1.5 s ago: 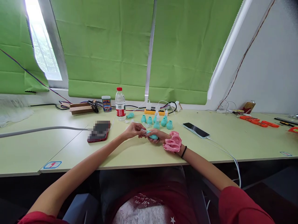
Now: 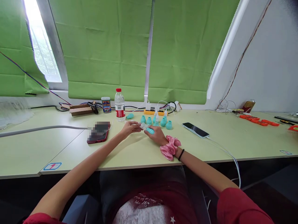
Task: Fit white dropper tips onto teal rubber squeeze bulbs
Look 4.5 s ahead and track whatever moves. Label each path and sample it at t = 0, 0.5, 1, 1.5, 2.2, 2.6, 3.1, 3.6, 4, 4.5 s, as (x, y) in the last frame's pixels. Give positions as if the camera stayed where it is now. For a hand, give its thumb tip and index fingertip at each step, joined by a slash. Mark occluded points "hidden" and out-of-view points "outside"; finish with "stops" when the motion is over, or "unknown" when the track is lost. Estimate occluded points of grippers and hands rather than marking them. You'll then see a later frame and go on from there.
teal rubber squeeze bulb: (150, 131) (148, 132) (149, 135) (147, 131) (139, 122) (136, 119) stops
clear plastic cap: (142, 126) (142, 127) (141, 127) (143, 122) (138, 114) (136, 111) stops
right hand: (145, 131)/(146, 131) (144, 132)/(146, 132) (144, 129)/(146, 134) (144, 129)/(145, 127) (147, 129)/(147, 127) (146, 130)/(146, 129) (145, 132)/(145, 130) (136, 130)/(135, 124) (135, 131)/(135, 126) (137, 130)/(137, 125)

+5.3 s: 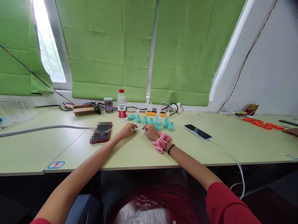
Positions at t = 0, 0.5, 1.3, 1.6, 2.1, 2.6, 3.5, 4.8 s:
left hand: (135, 131)/(138, 128) (136, 131)/(138, 129) (135, 130)/(138, 130) (135, 131)/(138, 131) (137, 127)/(138, 127) (138, 130)/(140, 127) (141, 130)/(142, 128) (141, 127)/(142, 127)
right hand: (146, 130)/(142, 130) (145, 133)/(142, 131) (148, 130)/(141, 128) (145, 129)/(142, 128) (138, 134)/(137, 132) (140, 132)/(138, 129) stops

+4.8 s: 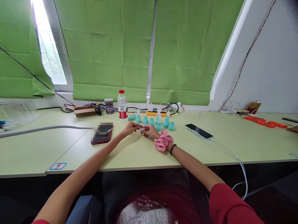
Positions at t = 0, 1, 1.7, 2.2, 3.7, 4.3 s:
right hand: (141, 132)/(140, 129) (141, 132)/(140, 129) (141, 128)/(141, 130) (141, 128)/(141, 128) (139, 130)/(139, 126) (170, 127)/(174, 126)

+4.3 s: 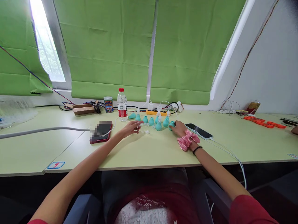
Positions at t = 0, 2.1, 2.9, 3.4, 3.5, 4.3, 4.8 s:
teal rubber squeeze bulb: (172, 125) (154, 129) (154, 130) (153, 131) (153, 131) (155, 135) (159, 128)
white dropper tip: (142, 124) (149, 121) (147, 128) (146, 128) (146, 128) (145, 130) (156, 120)
clear plastic cap: hidden hidden (144, 128) (143, 128) (143, 127) (143, 127) (155, 116)
left hand: (141, 123)/(143, 123) (145, 123)/(148, 124) (143, 130)/(143, 128) (141, 128)/(143, 126) (141, 128)/(144, 126) (143, 126)/(142, 127) (139, 121)/(139, 121)
right hand: (170, 126)/(174, 126) (149, 128)/(151, 131) (149, 132)/(149, 130) (148, 132)/(150, 131) (148, 132)/(150, 132) (147, 129)/(148, 134) (157, 123)/(154, 124)

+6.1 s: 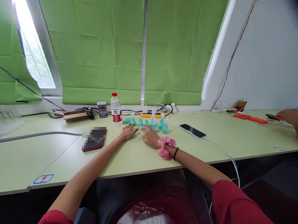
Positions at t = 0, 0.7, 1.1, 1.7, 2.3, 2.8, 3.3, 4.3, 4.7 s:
left hand: (137, 129)/(136, 125) (136, 131)/(140, 129) (138, 132)/(143, 129) (134, 131)/(137, 131) (128, 125)/(131, 125) (122, 127)/(123, 126) (125, 134)/(126, 133) (136, 132)/(137, 131) (138, 134)/(139, 131)
right hand: (143, 135)/(141, 130) (138, 136)/(139, 133) (140, 133)/(141, 130) (139, 136)/(138, 133) (144, 132)/(142, 130) (139, 134)/(141, 133) (139, 136)/(141, 134) (143, 129)/(142, 128) unknown

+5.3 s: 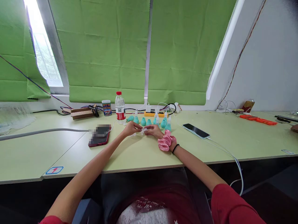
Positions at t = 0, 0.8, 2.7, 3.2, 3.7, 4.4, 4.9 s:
teal rubber squeeze bulb: (149, 123) (149, 123) (147, 128) (150, 131) (153, 133) (156, 132) (152, 133)
white dropper tip: (144, 130) (145, 128) (143, 127) (144, 130) (147, 129) (150, 132) (146, 133)
clear plastic cap: (134, 134) (134, 134) (134, 134) hidden hidden (140, 132) (143, 132)
left hand: (141, 131)/(142, 129) (142, 128)/(142, 124) (141, 126)/(142, 126) (143, 131)/(142, 133) (146, 128)/(148, 126) (144, 133)/(144, 130) (143, 135)/(144, 131)
right hand: (155, 136)/(154, 134) (156, 136)/(154, 135) (147, 130)/(148, 128) (146, 135)/(149, 137) (147, 127)/(149, 131) (149, 133)/(154, 136) (149, 136)/(150, 135)

